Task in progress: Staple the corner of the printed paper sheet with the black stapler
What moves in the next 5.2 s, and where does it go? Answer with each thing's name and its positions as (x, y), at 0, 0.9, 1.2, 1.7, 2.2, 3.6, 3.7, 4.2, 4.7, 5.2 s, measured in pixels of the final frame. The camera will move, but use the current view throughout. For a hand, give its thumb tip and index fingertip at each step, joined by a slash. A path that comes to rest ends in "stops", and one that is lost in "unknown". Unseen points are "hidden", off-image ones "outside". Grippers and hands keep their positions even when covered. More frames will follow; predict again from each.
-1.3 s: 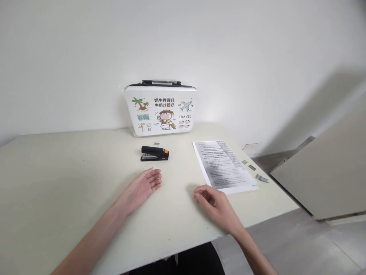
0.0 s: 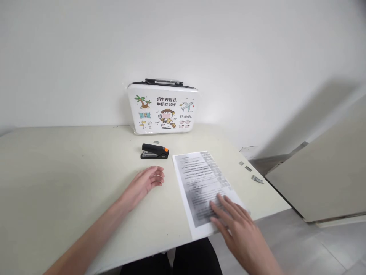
printed paper sheet: (205, 189) (144, 219) (144, 220) (134, 212) (144, 205) stops
black stapler with orange button: (155, 151) (151, 154) (167, 153) (208, 184) (216, 185) stops
small silver strip of staples: (156, 142) (156, 142) (156, 142) (156, 142) (156, 142) (156, 142) (157, 139) (168, 149) (184, 176) (188, 186)
left hand: (159, 168)/(163, 172) (153, 190)/(157, 179) (153, 189)/(156, 178) (142, 181)/(146, 171) (196, 187)/(197, 183) (160, 144)/(161, 140) (160, 142)/(160, 140) (171, 147)/(172, 148) (195, 180)/(196, 171) (198, 191)/(199, 182)
right hand: (213, 220)/(209, 203) (153, 156)/(154, 147) (168, 157)/(170, 152) (208, 186)/(206, 180) (232, 175)/(221, 172) (231, 175)/(221, 174) stops

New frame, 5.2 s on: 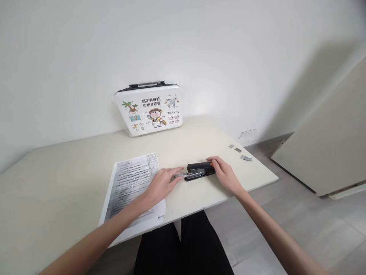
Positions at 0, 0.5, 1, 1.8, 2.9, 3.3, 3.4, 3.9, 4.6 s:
printed paper sheet: (134, 192) (134, 192) (134, 192) (134, 192) (145, 198) (149, 199) (151, 198) (156, 195) (160, 194)
black stapler with orange button: (200, 170) (199, 171) (200, 170) (199, 175) (197, 186) (194, 187) (194, 187) (187, 190) (185, 190)
left hand: (183, 176)/(186, 170) (177, 181)/(176, 177) (178, 180)/(179, 176) (190, 179)/(183, 173) (168, 233)/(180, 217) (175, 229)/(180, 201) (178, 215)/(179, 188) (186, 205)/(183, 175) (187, 204)/(182, 176)
right hand: (213, 160)/(207, 161) (207, 164)/(204, 165) (205, 166)/(203, 165) (202, 174)/(201, 171) (197, 188)/(197, 181) (195, 177)/(193, 174) (191, 170)/(190, 170) (174, 173)/(175, 169) (176, 177)/(175, 171)

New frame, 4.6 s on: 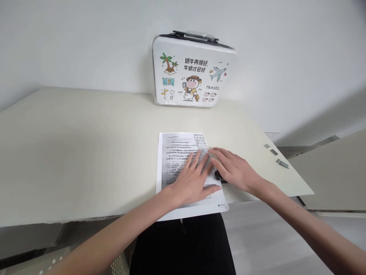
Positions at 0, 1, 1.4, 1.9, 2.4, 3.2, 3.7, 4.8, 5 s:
printed paper sheet: (188, 172) (183, 170) (209, 163) (246, 152) (240, 156) stops
black stapler with orange button: (220, 176) (248, 179) (288, 191) (272, 178) (190, 157) (191, 156) (182, 153) (163, 119) (163, 119)
small silver strip of staples: hidden hidden hidden hidden hidden hidden hidden (149, 151) (156, 154)
left hand: (222, 190)/(217, 159) (199, 184)/(198, 159) (209, 179)/(207, 157) (224, 137)/(223, 135) (163, 137)/(168, 141) (150, 133)/(161, 138) (152, 139)/(159, 139) (145, 137)/(155, 137) (151, 137)/(163, 139)
right hand: (214, 159)/(207, 152) (256, 185)/(252, 174) (302, 197)/(298, 189) (287, 184)/(278, 174) (199, 154)/(192, 151) (202, 162)/(195, 158) (196, 158)/(189, 158) (154, 137)/(154, 127) (151, 161)/(152, 152)

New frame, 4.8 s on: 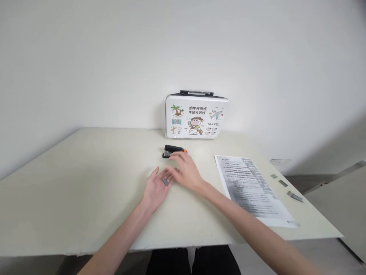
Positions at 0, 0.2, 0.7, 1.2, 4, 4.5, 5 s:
small silver strip of staples: (165, 181) (169, 183) hidden hidden (286, 187) stops
left hand: (161, 168)/(169, 168) (166, 168)/(176, 170) (193, 180)/(200, 184) (204, 195)/(204, 200) unknown
right hand: (168, 168)/(169, 159) (166, 190)/(167, 182) (252, 181)/(246, 178) (286, 185)/(281, 181) (251, 214)/(245, 210) (252, 213)/(245, 209) (254, 211)/(247, 208)

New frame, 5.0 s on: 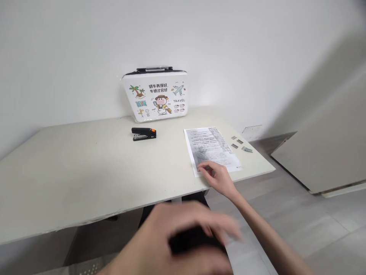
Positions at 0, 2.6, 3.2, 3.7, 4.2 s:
right hand: (202, 170)/(199, 169) (201, 168)/(198, 169) (200, 174)/(200, 174) (162, 226)/(158, 226) outside

